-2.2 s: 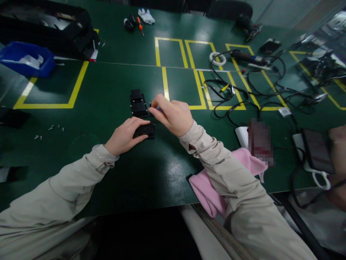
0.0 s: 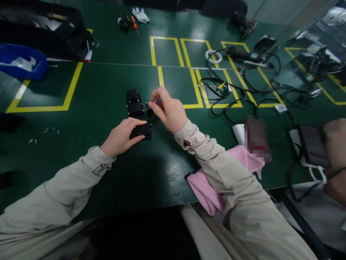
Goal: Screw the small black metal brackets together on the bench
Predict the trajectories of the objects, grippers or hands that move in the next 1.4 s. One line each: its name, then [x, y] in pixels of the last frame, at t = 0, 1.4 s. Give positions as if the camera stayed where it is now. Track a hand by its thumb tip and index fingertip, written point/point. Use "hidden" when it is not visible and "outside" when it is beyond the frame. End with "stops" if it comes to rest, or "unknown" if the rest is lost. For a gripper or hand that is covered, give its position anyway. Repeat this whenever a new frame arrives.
left hand: [145, 135]/[146, 124] [156, 104]/[157, 96]
right hand: [147, 102]/[150, 99] [153, 107]/[149, 72]

